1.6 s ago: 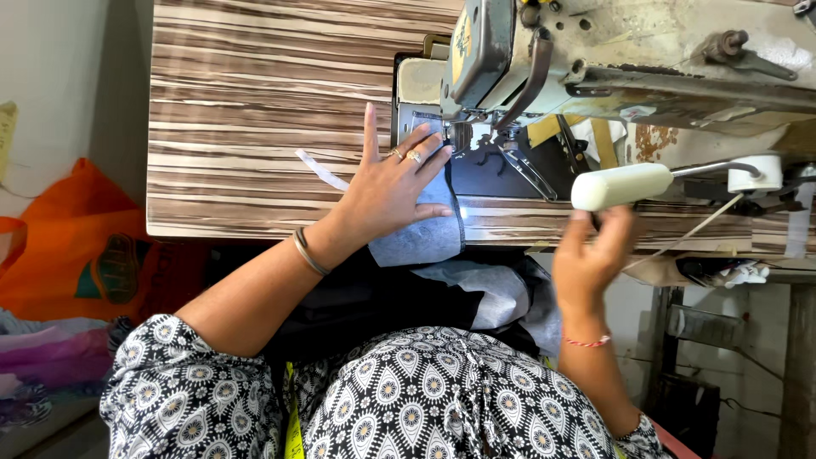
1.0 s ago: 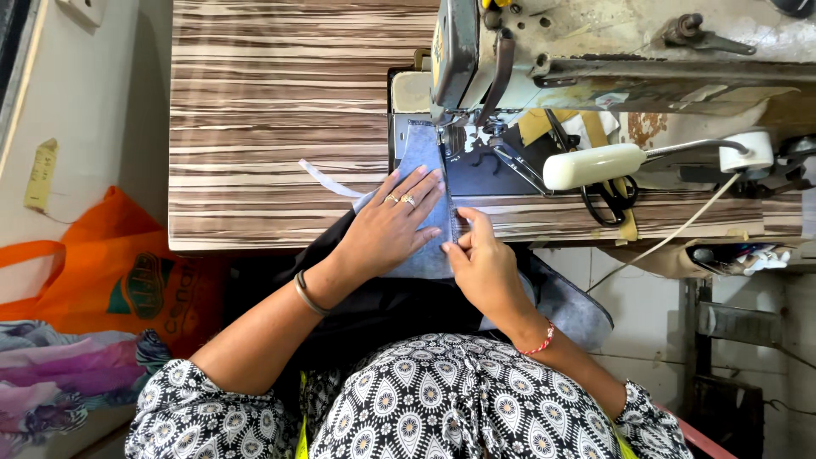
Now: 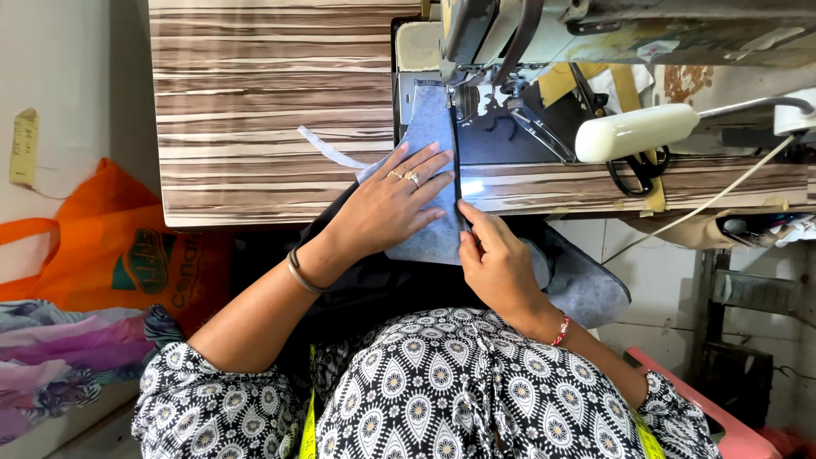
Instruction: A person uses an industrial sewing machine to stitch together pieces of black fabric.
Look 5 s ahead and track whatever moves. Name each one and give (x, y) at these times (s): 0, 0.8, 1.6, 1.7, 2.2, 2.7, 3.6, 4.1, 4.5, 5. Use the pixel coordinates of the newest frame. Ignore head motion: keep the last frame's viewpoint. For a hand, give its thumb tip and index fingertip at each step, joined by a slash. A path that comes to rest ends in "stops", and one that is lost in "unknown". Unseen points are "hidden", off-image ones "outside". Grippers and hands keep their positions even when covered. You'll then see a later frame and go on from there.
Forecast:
black fabric piece with blue-grey interfacing: (405, 236) (406, 233) (405, 247) (405, 247) (410, 236) (408, 225) (388, 217) (367, 200) stops
left hand: (446, 214)/(454, 174) (491, 108)/(489, 88) (447, 212)/(445, 182) (456, 224)/(461, 184) (445, 252)/(452, 200) (448, 227)/(453, 177) (434, 171)/(447, 128) (438, 211)/(445, 186) (447, 226)/(459, 182) (443, 241)/(457, 194)
right hand: (464, 232)/(458, 201) (459, 230)/(457, 207) (459, 237)/(454, 214) (462, 237)/(457, 216) (471, 148)/(458, 135) (472, 135)/(452, 121) (471, 148)/(468, 122) (458, 230)/(454, 203) (459, 226)/(454, 204) (472, 146)/(460, 136)

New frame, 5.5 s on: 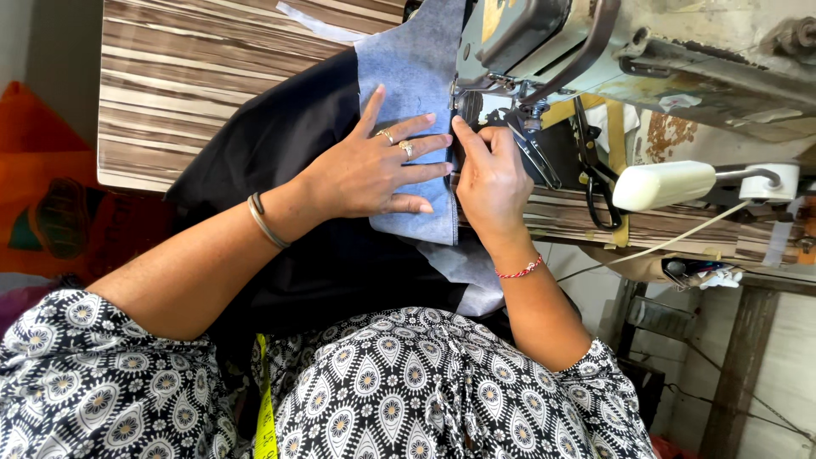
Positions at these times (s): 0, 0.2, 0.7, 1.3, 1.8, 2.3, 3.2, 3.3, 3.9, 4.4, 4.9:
black fabric piece with blue-grey interfacing: (351, 185) (350, 187) (346, 188) (375, 162) (345, 175) (338, 169) (343, 177) (341, 174) (334, 166) stops
small metal thread snips: (533, 150) (533, 150) (533, 150) (533, 150) (533, 150) (533, 150) (522, 148) (533, 147) (389, 200) (392, 206) (563, 129)
left hand: (430, 213)/(447, 170) (429, 201)/(448, 159) (429, 166)/(451, 128) outside (359, 115)/(364, 116) (377, 201)/(379, 206) (382, 200)/(386, 212) (376, 197)/(388, 207) (363, 198)/(362, 200) (363, 204)/(363, 206) (380, 210)/(381, 204)
right hand: (472, 142)/(457, 122) (476, 145)/(458, 120) (467, 155)/(460, 117) (481, 159)/(466, 126) (475, 147)/(461, 131) (484, 159)/(462, 145) (535, 161)/(530, 155) (551, 162)/(541, 151) (393, 210)/(402, 188) (395, 214)/(404, 190) (505, 158)/(524, 132)

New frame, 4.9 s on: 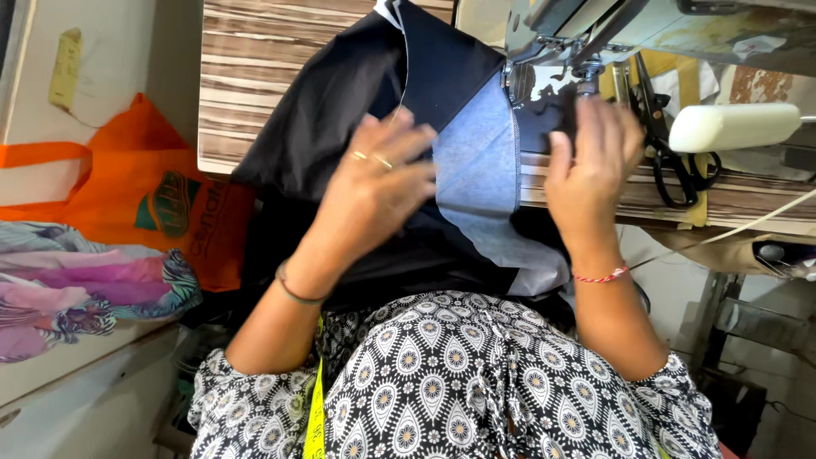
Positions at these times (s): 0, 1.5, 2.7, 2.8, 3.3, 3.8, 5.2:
black fabric piece with blue-grey interfacing: (389, 140) (391, 146) (387, 137) (386, 134) (379, 129) stops
left hand: (433, 184)/(433, 177) (488, 222)/(506, 179) (482, 194)/(497, 154) (481, 189)/(498, 149) (481, 157)/(498, 126) (476, 164)/(498, 122) (481, 222)/(499, 190)
right hand: (560, 129)/(581, 101) (494, 239)/(496, 213) (535, 119)/(511, 100) (540, 119)/(513, 96) (539, 124)/(511, 95) (522, 164)/(529, 136) (529, 128)/(512, 108)

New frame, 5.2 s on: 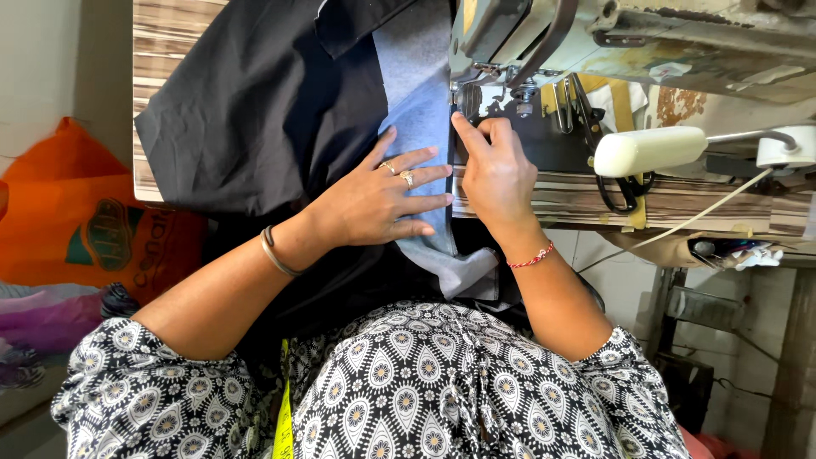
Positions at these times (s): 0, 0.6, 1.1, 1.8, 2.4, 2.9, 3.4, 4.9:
black fabric piece with blue-grey interfacing: (325, 140) (318, 131) (320, 130) (326, 140) (322, 137) (323, 130) (321, 123) (328, 129)
left hand: (434, 233)/(449, 199) (430, 195)/(451, 165) (427, 163)/(456, 141) (440, 212)/(427, 202) (439, 207)/(453, 186) (436, 208)/(459, 186) (432, 204)/(451, 181) (441, 210)/(450, 185)
right hand: (474, 138)/(457, 120) (480, 139)/(459, 116) (479, 153)/(476, 142) (450, 257)/(455, 223) (455, 256)/(452, 229) (453, 256)/(449, 234) (475, 141)/(454, 128) (446, 240)/(458, 208)

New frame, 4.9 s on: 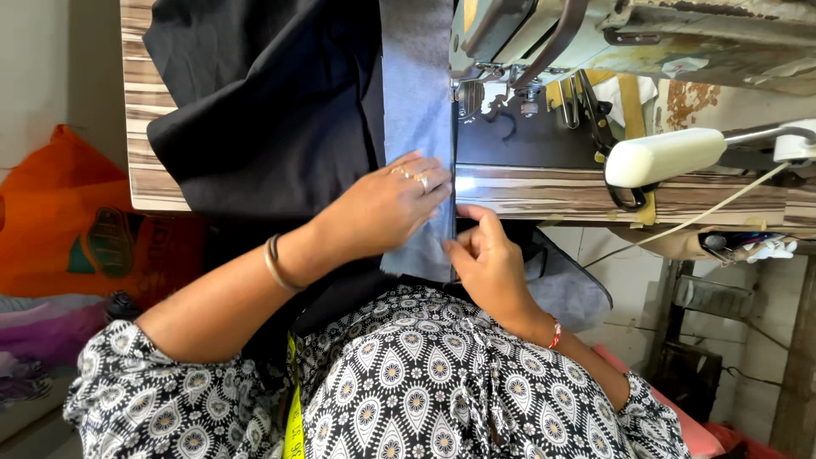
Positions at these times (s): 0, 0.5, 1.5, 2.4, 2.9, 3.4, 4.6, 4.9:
black fabric piece with blue-grey interfacing: (325, 134) (325, 143) (320, 133) (319, 111) (316, 115) (316, 116) (316, 102) (315, 91)
left hand: (442, 213)/(451, 187) (442, 230)/(447, 198) (440, 213)/(452, 179) (431, 159)/(451, 132) (431, 222)/(448, 206) (434, 229)/(458, 200) (438, 201)/(453, 177) (439, 185)/(451, 160)
right hand: (449, 243)/(460, 210) (453, 254)/(449, 229) (474, 141)/(455, 122) (475, 157)/(469, 138) (452, 229)/(455, 210) (450, 235)/(451, 218) (478, 139)/(454, 117) (481, 140)/(455, 122)

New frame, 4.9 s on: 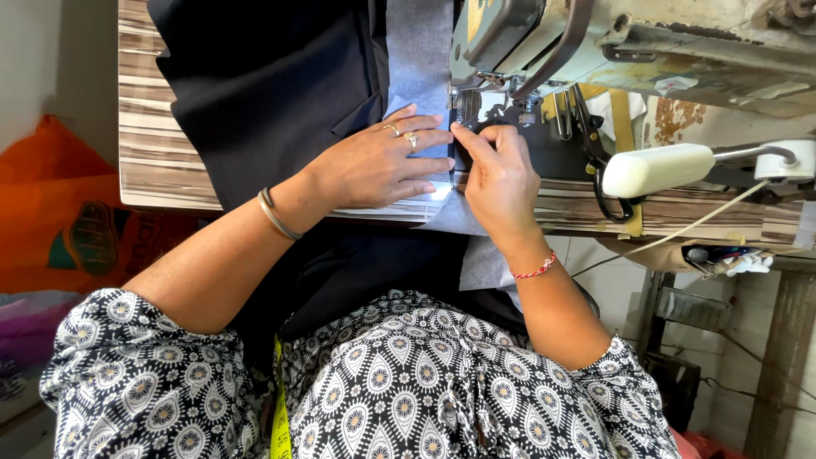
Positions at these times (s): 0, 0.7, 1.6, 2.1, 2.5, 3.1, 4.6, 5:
black fabric piece with blue-grey interfacing: (319, 92) (317, 79) (303, 75) (300, 69) (299, 65) (301, 52) stops
black fabric piece with blue-grey interfacing: (436, 251) (434, 244) (431, 238) (433, 236) (433, 236) (432, 237) (389, 236) (389, 236)
left hand: (438, 190)/(450, 166) (432, 141)/(450, 129) (423, 110)/(442, 115) (421, 104)/(447, 108) (421, 100)/(444, 103) (418, 145)/(426, 122) (457, 172)/(457, 140) (453, 172)/(456, 146)
right hand: (481, 148)/(456, 129) (486, 146)/(461, 122) (478, 148)/(460, 117) (619, 172)/(628, 151) (679, 198)/(733, 163) (619, 192)/(631, 179) (461, 211)/(460, 172) (455, 209)/(454, 167)

